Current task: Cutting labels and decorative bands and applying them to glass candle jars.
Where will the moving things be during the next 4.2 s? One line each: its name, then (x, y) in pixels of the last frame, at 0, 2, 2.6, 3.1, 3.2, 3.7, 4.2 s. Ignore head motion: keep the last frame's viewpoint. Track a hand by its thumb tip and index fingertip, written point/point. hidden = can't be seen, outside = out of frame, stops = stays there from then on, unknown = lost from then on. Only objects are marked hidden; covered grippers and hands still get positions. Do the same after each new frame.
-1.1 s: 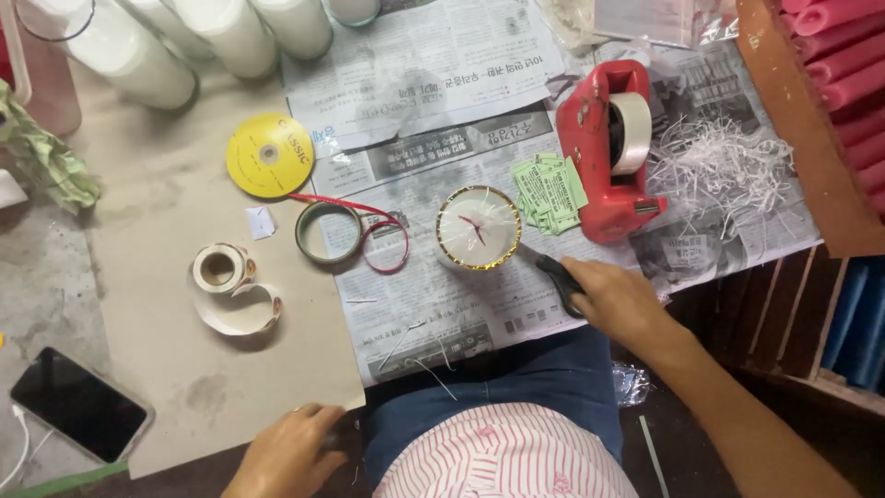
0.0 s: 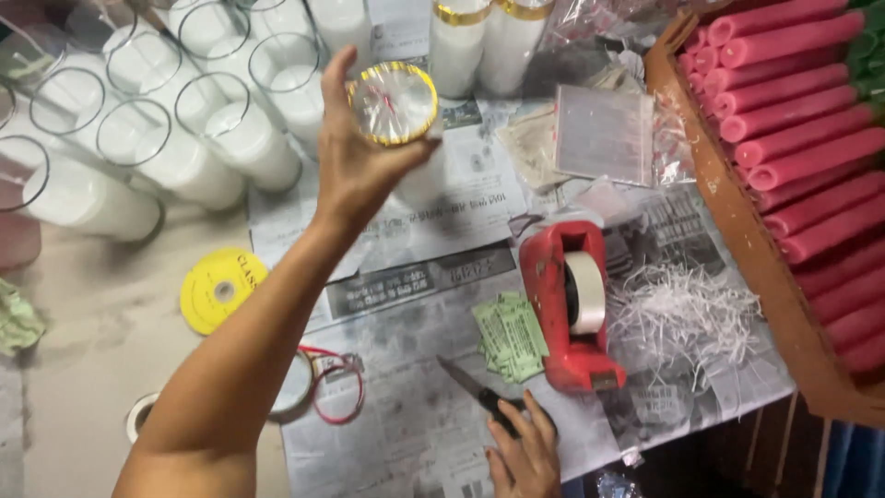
gold-banded wrapped candle jar: (401, 127) (475, 67) stops
open glass jar with white candle: (340, 25) outside (377, 185) (363, 347) (374, 368) stops
black-handled scissors: (495, 403) (460, 392) (477, 368) (473, 397) (491, 425) (425, 452) (426, 440)
left hand: (436, 145)/(351, 51) outside (417, 231)/(356, 176) (381, 392)/(332, 317) (356, 418)/(309, 324) (400, 350)/(382, 351) (393, 350)/(376, 360)
right hand: (490, 448)/(489, 423) (508, 401)/(503, 395) (500, 391)/(494, 368) (507, 414)/(502, 373) (525, 451)/(528, 382) (482, 447)/(479, 382) (488, 430)/(469, 377)

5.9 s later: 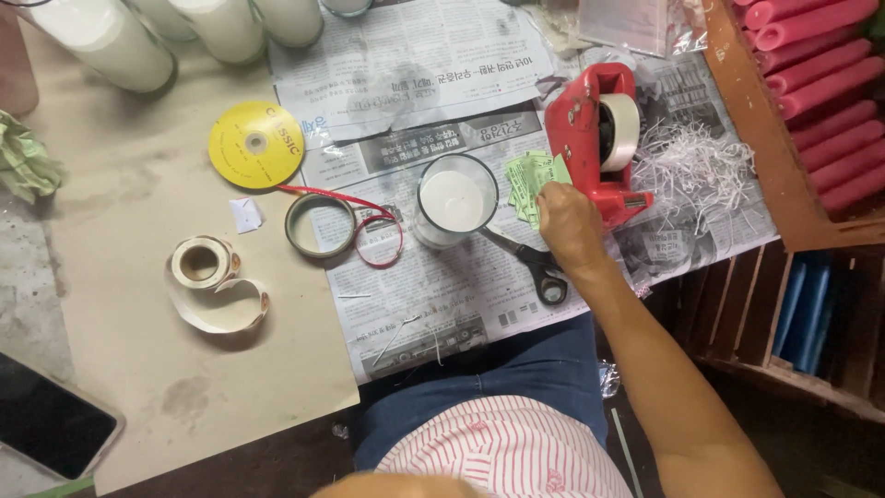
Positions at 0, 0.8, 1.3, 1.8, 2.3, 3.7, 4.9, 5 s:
open glass jar with white candle: (455, 201) (455, 201) (457, 200) (461, 220) (471, 238) (474, 246) (509, 248) (507, 248)
green paper label: hidden (525, 302) (505, 277) (540, 266) (478, 274) (466, 287) (505, 288) (503, 288)
right hand: (542, 200)/(545, 204) (549, 289)/(537, 276) (526, 267)/(524, 266) (569, 258)/(567, 256) (504, 266)/(513, 266) (640, 194)/(637, 186) (548, 278)/(554, 290) (543, 281)/(557, 293)

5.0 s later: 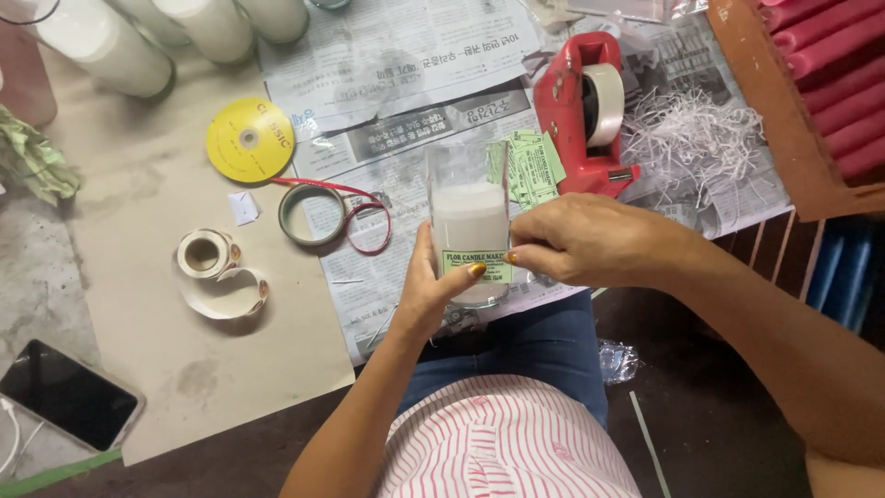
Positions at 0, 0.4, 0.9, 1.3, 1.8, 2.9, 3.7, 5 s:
open glass jar with white candle: (470, 225) (464, 233) (454, 228) (456, 234) (453, 228) (431, 236) (424, 238) (456, 203)
green paper label: (476, 267) (466, 273) (459, 274) (483, 271) (486, 254) (507, 227) (483, 234) hidden
left hand: (484, 271)/(459, 220) (476, 279)/(458, 232) (435, 261)/(453, 226) (460, 285)/(458, 221) (477, 280)/(462, 216) (500, 282)/(423, 196) (459, 274)/(433, 221) (275, 316)/(253, 298)
right hand: (511, 258)/(528, 269) (496, 268)/(525, 259) (651, 176)/(655, 171) (625, 166)/(622, 160) (618, 202)/(622, 205) (499, 253)/(502, 271) (470, 270)/(488, 270) (460, 323)/(467, 325)

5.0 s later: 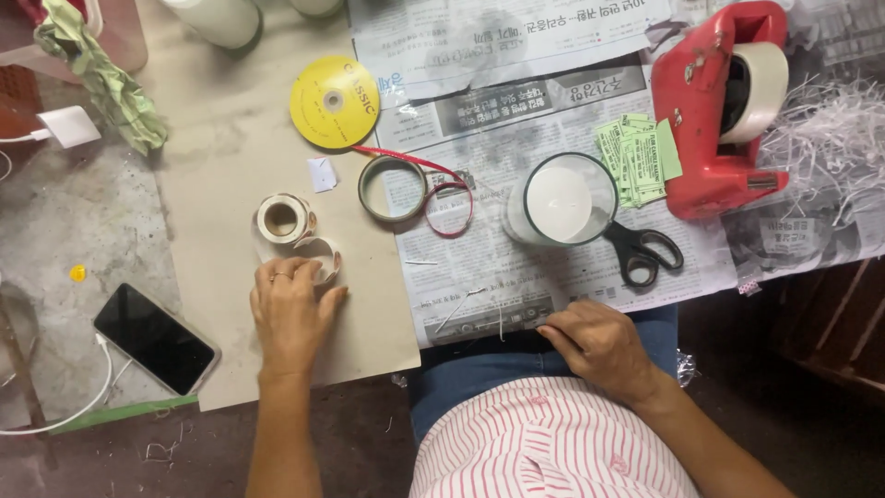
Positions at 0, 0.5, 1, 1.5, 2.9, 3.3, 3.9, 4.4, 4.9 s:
open glass jar with white candle: (560, 201) (560, 201) (560, 201) (560, 201) (560, 201) (560, 201) (582, 240) (573, 244) (569, 236)
green paper label: hidden hidden hidden hidden hidden hidden (576, 271) (572, 279) (554, 286)
white roll of stickers: (282, 219) (307, 231) (310, 231) (309, 232) (320, 247) stops
small round sticker: hidden hidden (447, 254) (445, 260) (528, 294) (609, 287) (606, 220) (587, 228) (571, 251)
left hand: (342, 291)/(323, 271) (436, 266)/(438, 267) (445, 258)/(444, 247) (440, 266)/(436, 232) (518, 301)/(514, 293) (551, 277)/(491, 188) (568, 180)/(595, 179) (556, 189)/(579, 189) (566, 221)/(578, 179)
right hand: (539, 326)/(546, 329) (482, 281)/(474, 275) (452, 260)/(450, 250) (447, 259)/(447, 253) (539, 298)/(533, 283) (624, 293)/(622, 290) (626, 224)/(617, 228) (595, 224)/(598, 230) (561, 253)/(596, 188)

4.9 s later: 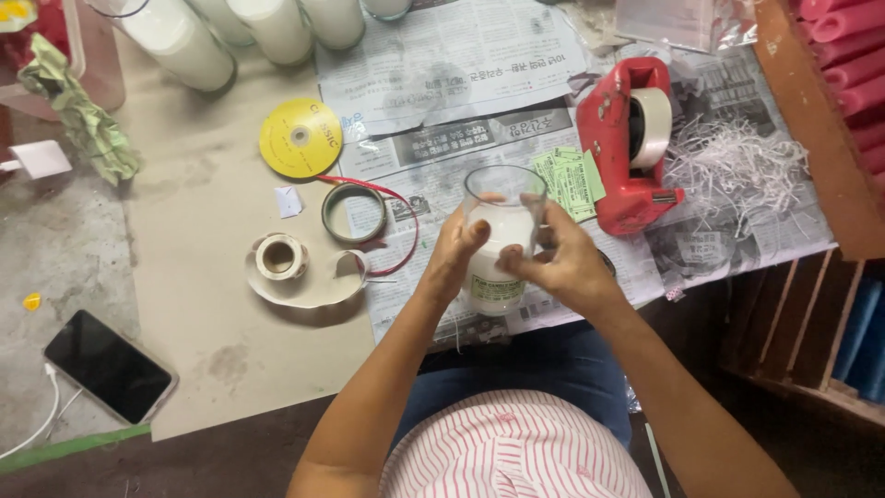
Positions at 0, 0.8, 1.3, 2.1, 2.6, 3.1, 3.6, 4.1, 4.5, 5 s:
open glass jar with white candle: (501, 238) (470, 188) stops
green paper label: (496, 288) (461, 229) hidden hidden hidden hidden hidden hidden hidden hidden
gold tape roll: (354, 213) (343, 200) (325, 215) (477, 290) (476, 309) (480, 311) (472, 316) (468, 317) (492, 300) (478, 290)
left hand: (497, 225)/(512, 195) (355, 226)/(352, 223) (320, 225)/(313, 200) (451, 310)/(461, 283) (438, 321)/(450, 304) (459, 324)/(470, 297) (478, 326)/(477, 293) (481, 329)/(477, 294) (486, 322)/(491, 312) (495, 315)/(491, 307)
right hand: (500, 258)/(529, 204) (476, 245)/(501, 190) (534, 243)/(533, 227) (516, 277)/(490, 264) (527, 297)/(500, 294) (510, 303)/(488, 297) (506, 310)/(492, 308) (498, 310)/(492, 309) (531, 265)/(517, 256) (520, 277)/(511, 271)

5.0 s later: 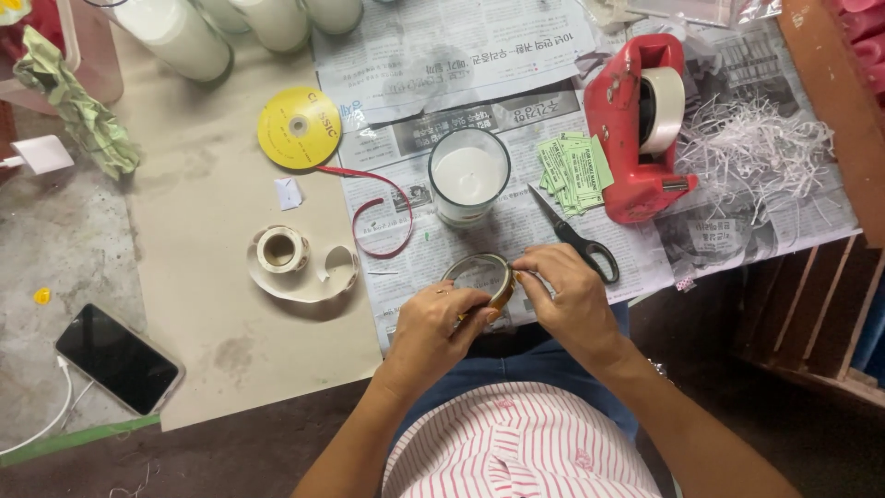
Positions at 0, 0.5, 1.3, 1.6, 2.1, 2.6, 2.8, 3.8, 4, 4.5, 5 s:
gold tape roll: (478, 285) (459, 293) (476, 307) (465, 301) (335, 208) (338, 200) (340, 198) (341, 187) (342, 187) stops
left hand: (495, 311)/(491, 302) (476, 304)/(472, 299) (479, 320)/(481, 313) (476, 320)/(476, 307) (381, 234)/(364, 245) (382, 224)/(366, 233) (383, 221)/(367, 230) (383, 219)/(368, 219) (384, 221)/(368, 221) stops
right hand: (521, 271)/(512, 266) (513, 287)/(512, 287) (506, 300)/(503, 292) (508, 281)/(507, 278) (527, 209)/(530, 208) (527, 211)/(528, 206) (528, 209)/(529, 204) (518, 179)/(521, 175) (513, 174)/(516, 167) (517, 196)/(512, 175) (453, 234)/(509, 142)

